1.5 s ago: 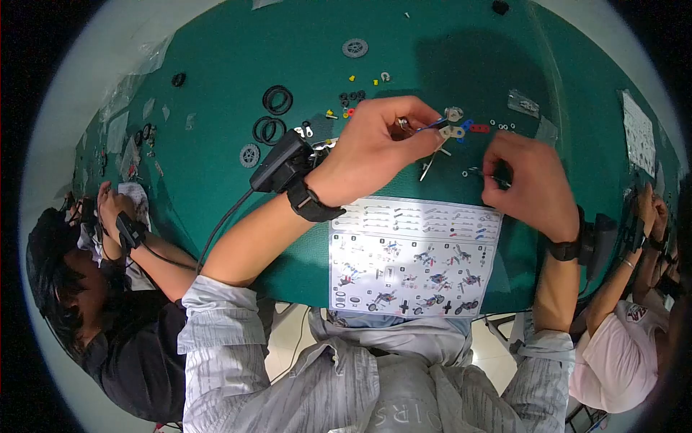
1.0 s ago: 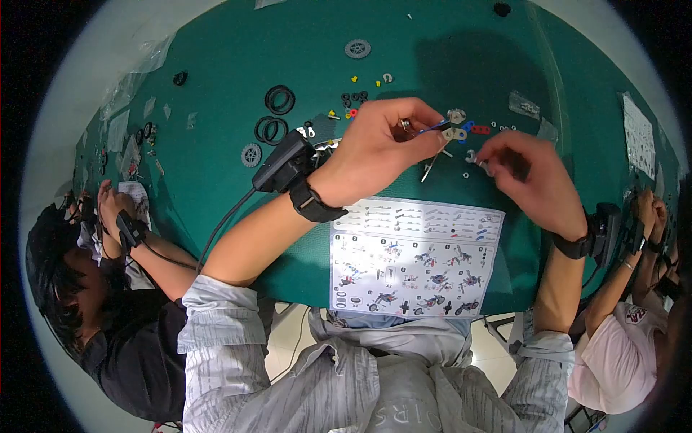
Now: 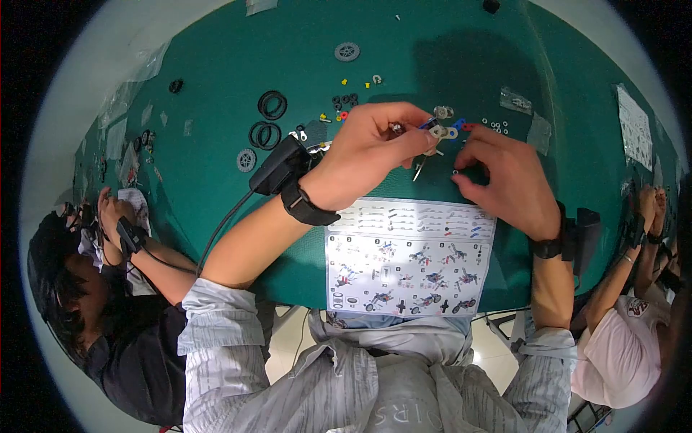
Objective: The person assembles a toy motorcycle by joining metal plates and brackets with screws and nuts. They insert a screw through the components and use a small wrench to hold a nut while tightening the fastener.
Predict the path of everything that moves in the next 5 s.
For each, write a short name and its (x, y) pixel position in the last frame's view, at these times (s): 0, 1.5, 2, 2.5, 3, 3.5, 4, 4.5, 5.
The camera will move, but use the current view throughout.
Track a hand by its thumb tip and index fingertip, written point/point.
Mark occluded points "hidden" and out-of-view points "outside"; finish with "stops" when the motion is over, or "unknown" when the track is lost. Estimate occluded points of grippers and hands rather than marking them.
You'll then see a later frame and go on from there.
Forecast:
metal toy motorcycle subassembly with blue plate: (430, 129) (441, 147) (445, 150) (447, 156) (445, 156) (445, 153) (448, 165) stops
small silver nut: (455, 172) (457, 155) hidden hidden hidden hidden hidden hidden hidden
left hand: (431, 136)/(437, 140) (432, 158)/(437, 140) (431, 159)/(439, 142) (434, 168)/(443, 152) (433, 165)/(443, 149) (444, 166)/(451, 154) (443, 177)/(454, 160) (445, 171)/(451, 154) (441, 171)/(449, 148)
right hand: (466, 176)/(471, 169) (468, 161)/(474, 152) (472, 169)/(481, 160) (473, 169)/(481, 161) (466, 166)/(469, 148) (467, 170)/(470, 154) (463, 177)/(475, 159) (467, 173)/(475, 163) (467, 172)/(476, 154)

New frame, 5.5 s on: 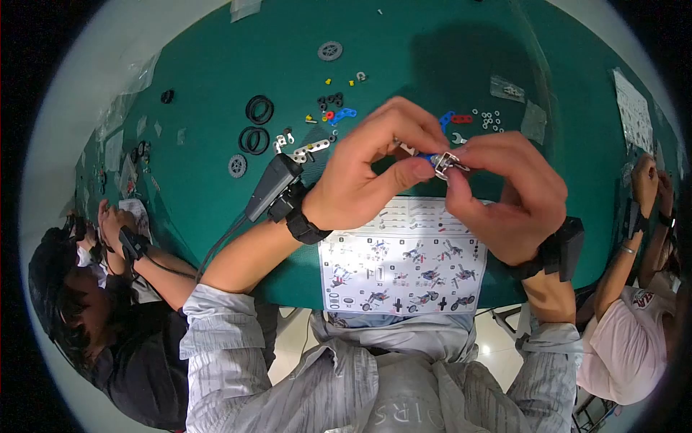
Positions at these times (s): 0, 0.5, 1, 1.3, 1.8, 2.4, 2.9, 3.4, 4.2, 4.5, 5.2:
metal toy motorcycle subassembly with blue plate: (437, 161) (440, 162) (441, 158) (438, 153) (434, 152) (423, 149) (422, 154) (424, 152) (434, 146) (431, 144) (421, 157)
left hand: (430, 172)/(437, 149) (428, 164)/(437, 149) (427, 167)/(436, 147) (432, 173)/(434, 144) (422, 166)/(428, 139) (416, 159)/(428, 138) (414, 163)/(429, 143) (413, 162)/(428, 139) (426, 160)/(432, 139) (422, 161)/(430, 142) (413, 171)/(434, 146)
right hand: (455, 172)/(460, 154) (454, 176)/(467, 158) (459, 168)/(458, 146) (460, 161)/(461, 141) (454, 162)/(459, 146) (445, 159)/(447, 145) (447, 161)/(452, 145) (448, 163)/(453, 153) (446, 152)/(447, 131) (444, 152)/(445, 132) (447, 166)/(455, 152)

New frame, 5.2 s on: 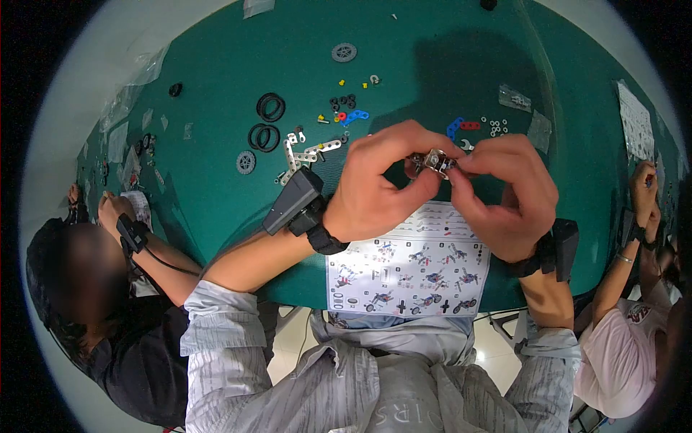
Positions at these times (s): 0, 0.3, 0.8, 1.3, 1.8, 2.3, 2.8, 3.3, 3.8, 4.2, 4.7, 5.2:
metal toy motorcycle subassembly with blue plate: (434, 162) (434, 165) (431, 161) (430, 164) (433, 167) (434, 167) (435, 171) (433, 172) (431, 176) (432, 178) (432, 179) (429, 173)
left hand: (424, 175)/(445, 152) (428, 174)/(457, 155) (429, 175)/(451, 154) (432, 175)/(436, 151) (433, 177)/(432, 149) (433, 176)/(432, 151) (422, 182)/(429, 157) (422, 181)/(425, 156) stops
right hand: (458, 172)/(468, 159) (455, 174)/(467, 157) (452, 171)/(470, 154) (453, 173)/(465, 156) (454, 172)/(465, 159) (458, 173)/(466, 159) (457, 181)/(466, 168) (453, 183)/(467, 173) (449, 184)/(461, 169) (450, 185)/(462, 170) (452, 184)/(458, 166) (450, 179)/(459, 167)

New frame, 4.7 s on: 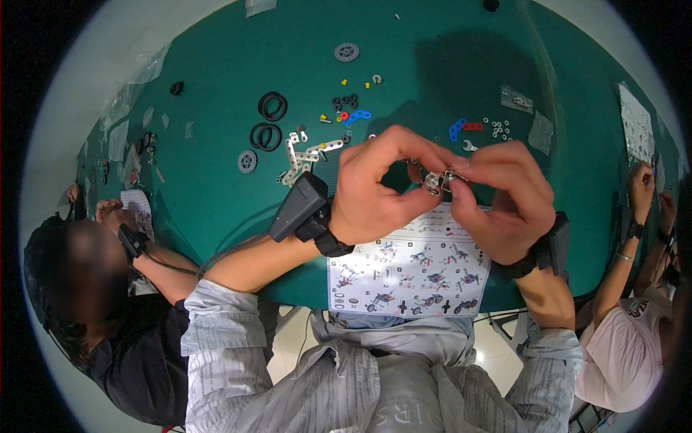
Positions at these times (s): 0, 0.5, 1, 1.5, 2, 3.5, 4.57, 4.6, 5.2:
metal toy motorcycle subassembly with blue plate: (435, 180) (432, 173) (436, 174) (434, 177) (436, 179) (440, 175) (429, 151) (430, 151) (438, 175)
left hand: (429, 186)/(429, 163) (424, 181)/(426, 158) (434, 183)/(436, 159) (432, 182)/(433, 160) (422, 178)/(431, 161) (427, 168)/(434, 156) (419, 154)/(419, 138) (419, 154)/(418, 139) (423, 167)/(432, 158)

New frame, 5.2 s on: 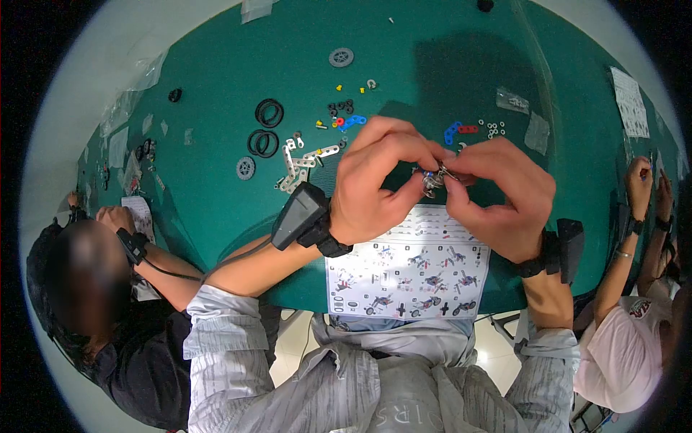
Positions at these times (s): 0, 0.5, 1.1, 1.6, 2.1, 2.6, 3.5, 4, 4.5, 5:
metal toy motorcycle subassembly with blue plate: (432, 180) (434, 183) (436, 186) (437, 184) (436, 186) (438, 190) stops
left hand: (418, 171)/(426, 163) (427, 179)/(426, 166) (430, 183)/(428, 168) (437, 181)/(428, 167) (432, 185)/(424, 171) (438, 188)/(426, 176) (420, 178)/(431, 175) (437, 185)/(428, 176) (414, 173)/(432, 176) (413, 174)/(427, 174)
right hand: (454, 177)/(457, 160) (454, 178)/(457, 164) (453, 183)/(458, 173) (454, 185)/(460, 175) (452, 188)/(458, 180) (454, 191)/(460, 184) stops

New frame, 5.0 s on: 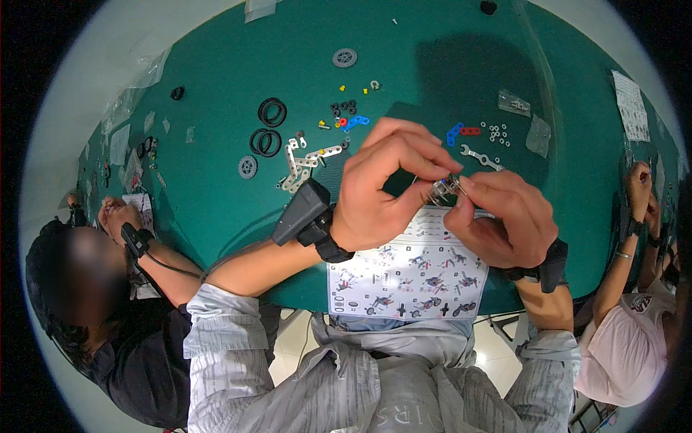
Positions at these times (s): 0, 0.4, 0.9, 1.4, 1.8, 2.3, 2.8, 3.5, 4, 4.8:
left hand: (416, 175)/(429, 175) (421, 172)/(431, 173) (428, 177)/(433, 170) (416, 174)/(434, 172) (429, 181)/(441, 173) (434, 179)/(432, 169) (427, 178)/(436, 168) (431, 183)/(435, 168) (436, 193)/(440, 176) (440, 186)/(439, 172)

